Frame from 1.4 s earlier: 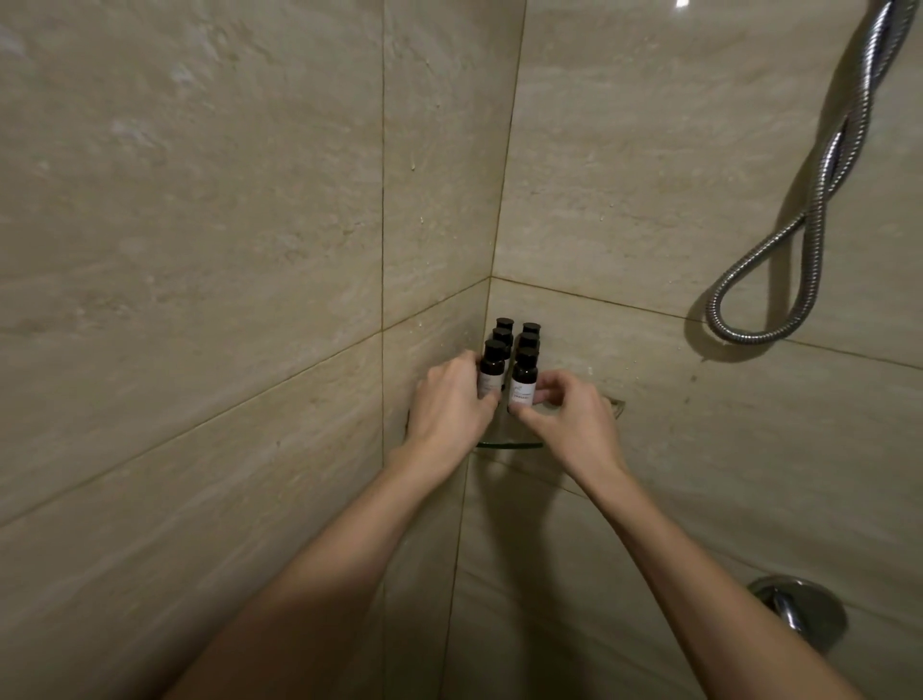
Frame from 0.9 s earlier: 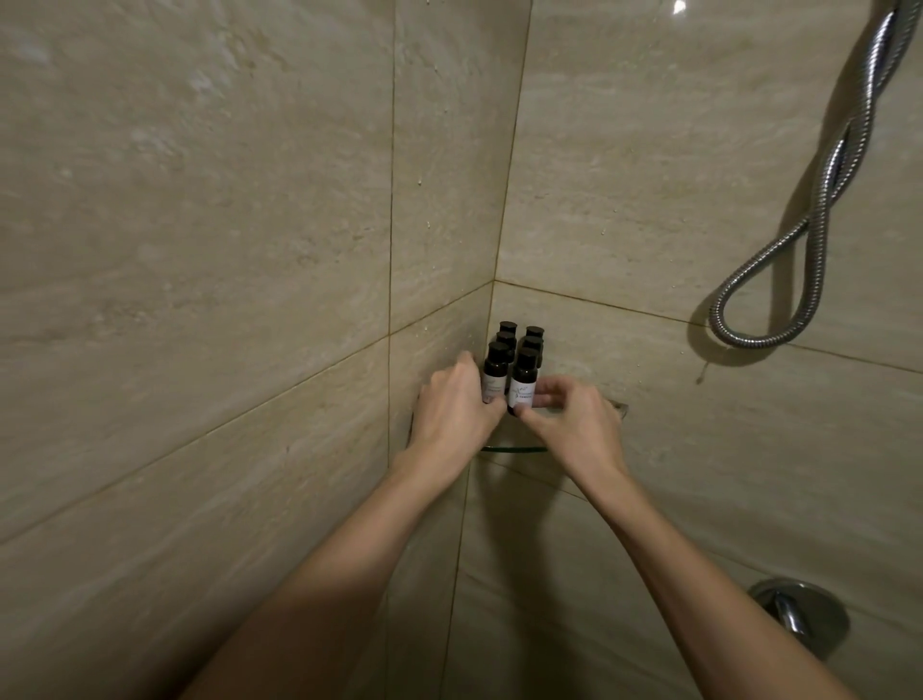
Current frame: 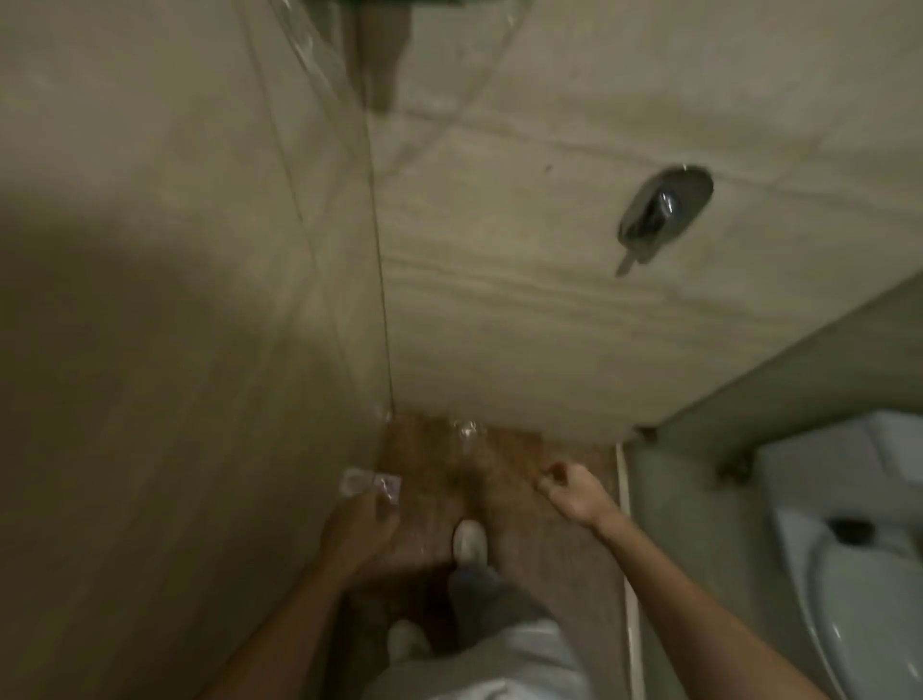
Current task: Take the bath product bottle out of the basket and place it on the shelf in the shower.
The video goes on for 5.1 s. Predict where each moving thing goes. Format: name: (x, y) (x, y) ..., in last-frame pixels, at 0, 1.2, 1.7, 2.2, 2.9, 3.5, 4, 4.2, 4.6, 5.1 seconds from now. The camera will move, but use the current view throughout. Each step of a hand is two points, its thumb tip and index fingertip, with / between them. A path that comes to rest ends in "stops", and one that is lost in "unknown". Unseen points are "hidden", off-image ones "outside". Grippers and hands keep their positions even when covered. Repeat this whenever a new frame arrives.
left hand: (397, 514)/(390, 506) outside unknown
right hand: (534, 485)/(541, 479) outside unknown

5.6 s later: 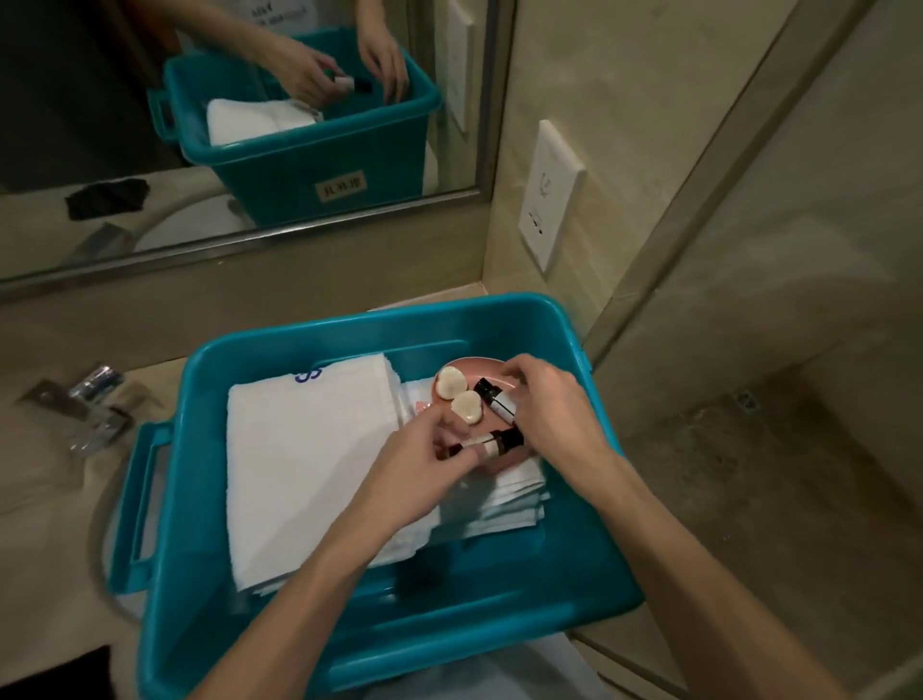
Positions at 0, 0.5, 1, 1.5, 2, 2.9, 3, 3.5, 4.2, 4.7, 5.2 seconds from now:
small dark bottle with beige label: (485, 446) (320, 404) (321, 431) (378, 436) (510, 548) outside outside outside outside outside outside
small dark bottle with white label: (498, 400) (493, 397) (496, 411) (495, 444) (623, 555) outside outside outside outside outside outside
left hand: (482, 446)/(469, 438) (321, 415)/(332, 411) (317, 440)/(340, 434) (365, 454)/(376, 434) (516, 589)/(531, 557) outside outside outside unknown
right hand: (519, 391)/(506, 371) (500, 406)/(507, 397) (481, 424)/(502, 409) (453, 460)/(470, 440) (644, 588)/(628, 556) outside outside outside unknown

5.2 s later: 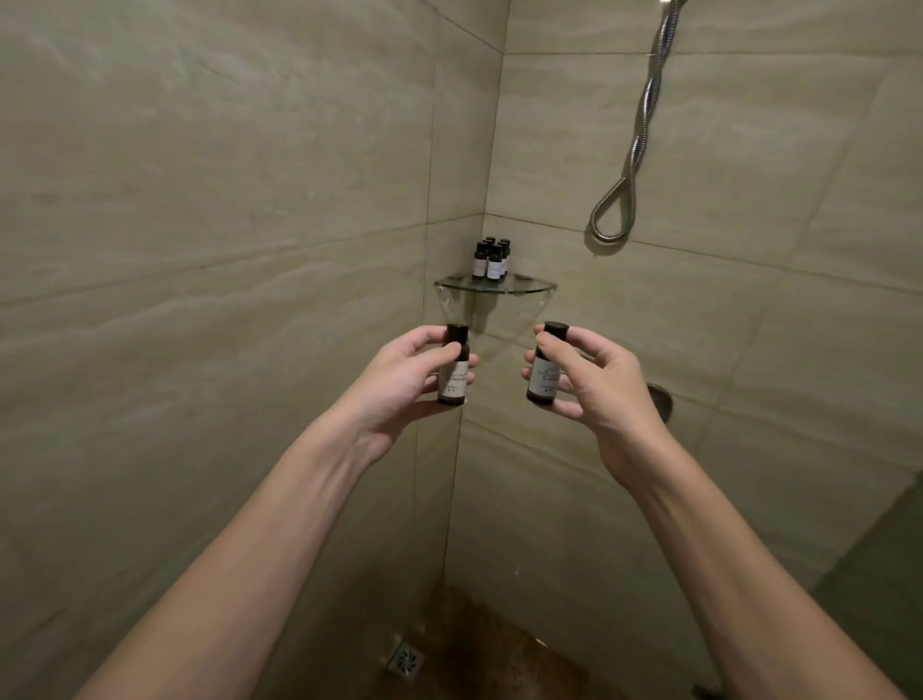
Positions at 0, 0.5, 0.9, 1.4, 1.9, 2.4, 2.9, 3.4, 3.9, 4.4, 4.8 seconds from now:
small dark bottle with beige label: (454, 367) (455, 291) (461, 276) (477, 283) (481, 284) (482, 283) (480, 281) (475, 268) hidden hidden hidden
small dark bottle with white label: (547, 365) (528, 293) (508, 283) (501, 285) (500, 287) (502, 286) (502, 285) (497, 272) hidden hidden hidden
left hand: (461, 347)/(467, 341) (474, 265)/(479, 259) (474, 250)/(473, 243) (474, 255)/(477, 247) (475, 259)/(472, 245) (476, 274)/(468, 256) (472, 271)/(459, 252) (463, 442)/(463, 432) (390, 617)/(387, 625) outside outside
right hand: (543, 335)/(537, 327) (535, 258)/(532, 258) (506, 248)/(507, 247) (490, 253)/(492, 248) (480, 258)/(492, 253) (481, 279)/(491, 272) (482, 278)/(495, 273) (525, 452)/(535, 448) outside outside outside

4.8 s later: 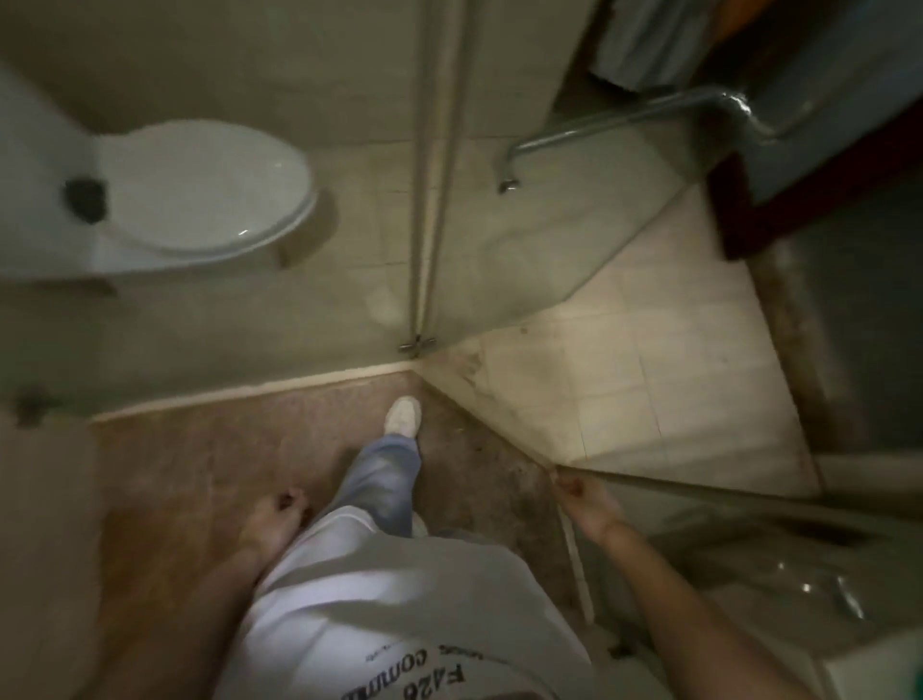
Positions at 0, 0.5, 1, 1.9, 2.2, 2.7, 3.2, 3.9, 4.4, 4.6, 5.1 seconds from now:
left hand: (306, 496)/(308, 515) (435, 338)/(431, 343) (601, 260)/(606, 264) (869, 279)/(863, 282) outside outside outside outside outside outside outside
right hand: (544, 487)/(551, 498) (564, 531)/(560, 534) (660, 436)/(649, 444) (880, 456)/(862, 458) (913, 490)/(905, 490) outside outside outside outside outside outside

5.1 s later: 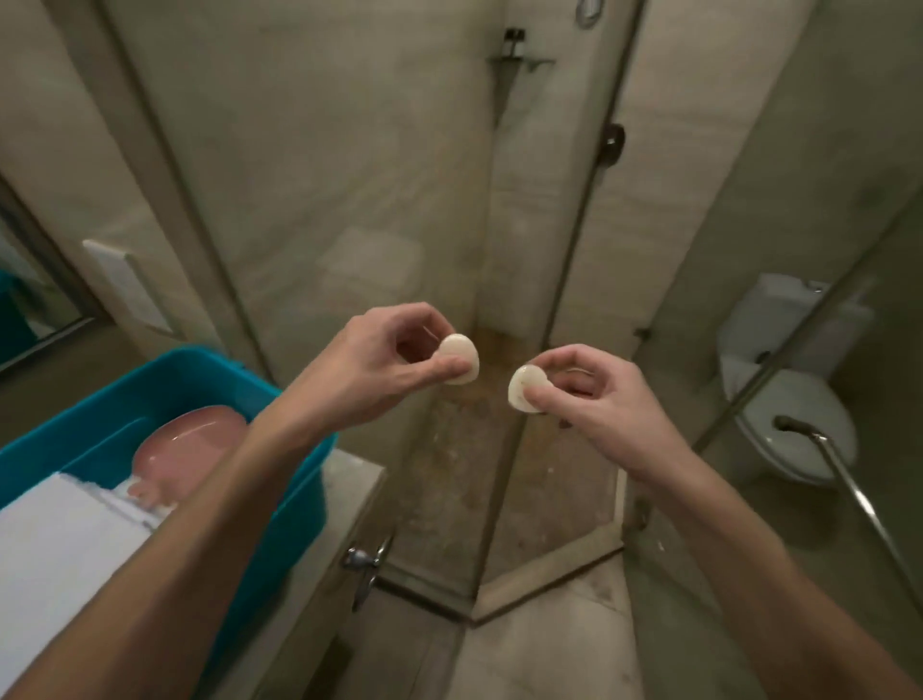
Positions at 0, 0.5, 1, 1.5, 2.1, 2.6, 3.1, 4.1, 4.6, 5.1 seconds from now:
small round white soap: (459, 358) (848, 155) (833, 60) (712, 24) (599, 10) (572, 13) (546, 25) (537, 60) stops
small round white soap: (528, 388) (877, 223) (901, 88) (760, 24) (644, 9) (616, 10) (573, 26) (546, 66) stops
left hand: (474, 363)/(451, 354) (906, 153)/(856, 146) (861, 48)/(837, 50) (735, 5)/(717, 10) outside/(603, 2) (579, 10)/(576, 4) (550, 21)/(549, 16) (543, 50)/(546, 44) (542, 53)/(542, 53) (536, 59)/(537, 56)
right hand: (526, 389)/(528, 375) outside outside (777, 4)/(775, 8) outside (622, 2)/outside (574, 18)/(574, 16) (549, 53)/(550, 54) stops

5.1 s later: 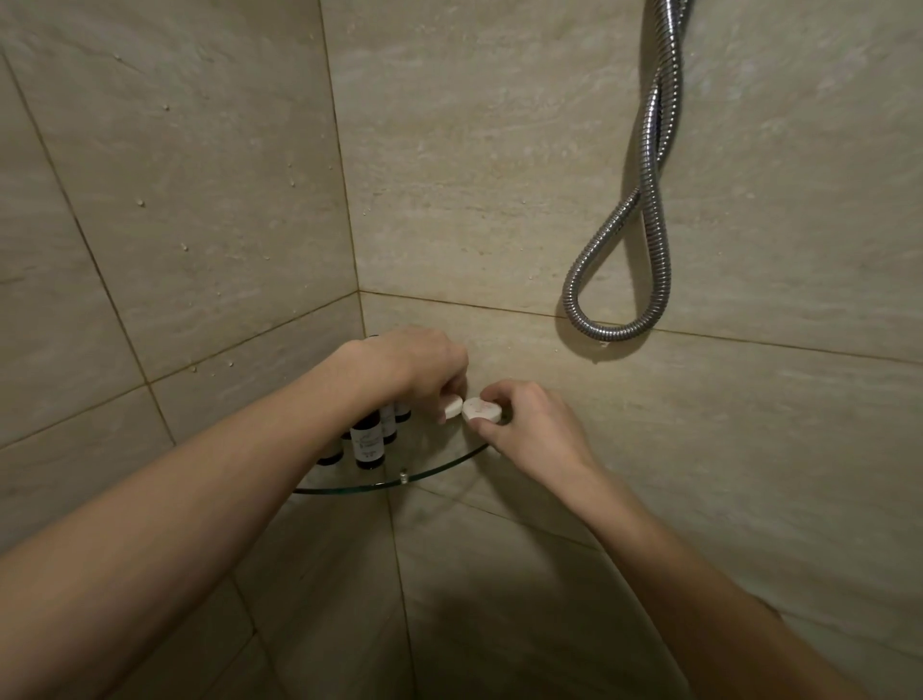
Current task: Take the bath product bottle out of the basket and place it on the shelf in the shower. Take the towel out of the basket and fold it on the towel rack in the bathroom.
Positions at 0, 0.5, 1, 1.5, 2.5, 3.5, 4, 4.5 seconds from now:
left hand: (447, 417)/(452, 402) (450, 391)/(454, 368) (362, 332)/(370, 304) (323, 384)/(319, 344) outside outside unknown
right hand: (471, 416)/(478, 400) (450, 399)/(458, 373) (356, 444)/(383, 420) (341, 446)/(372, 431) outside unknown

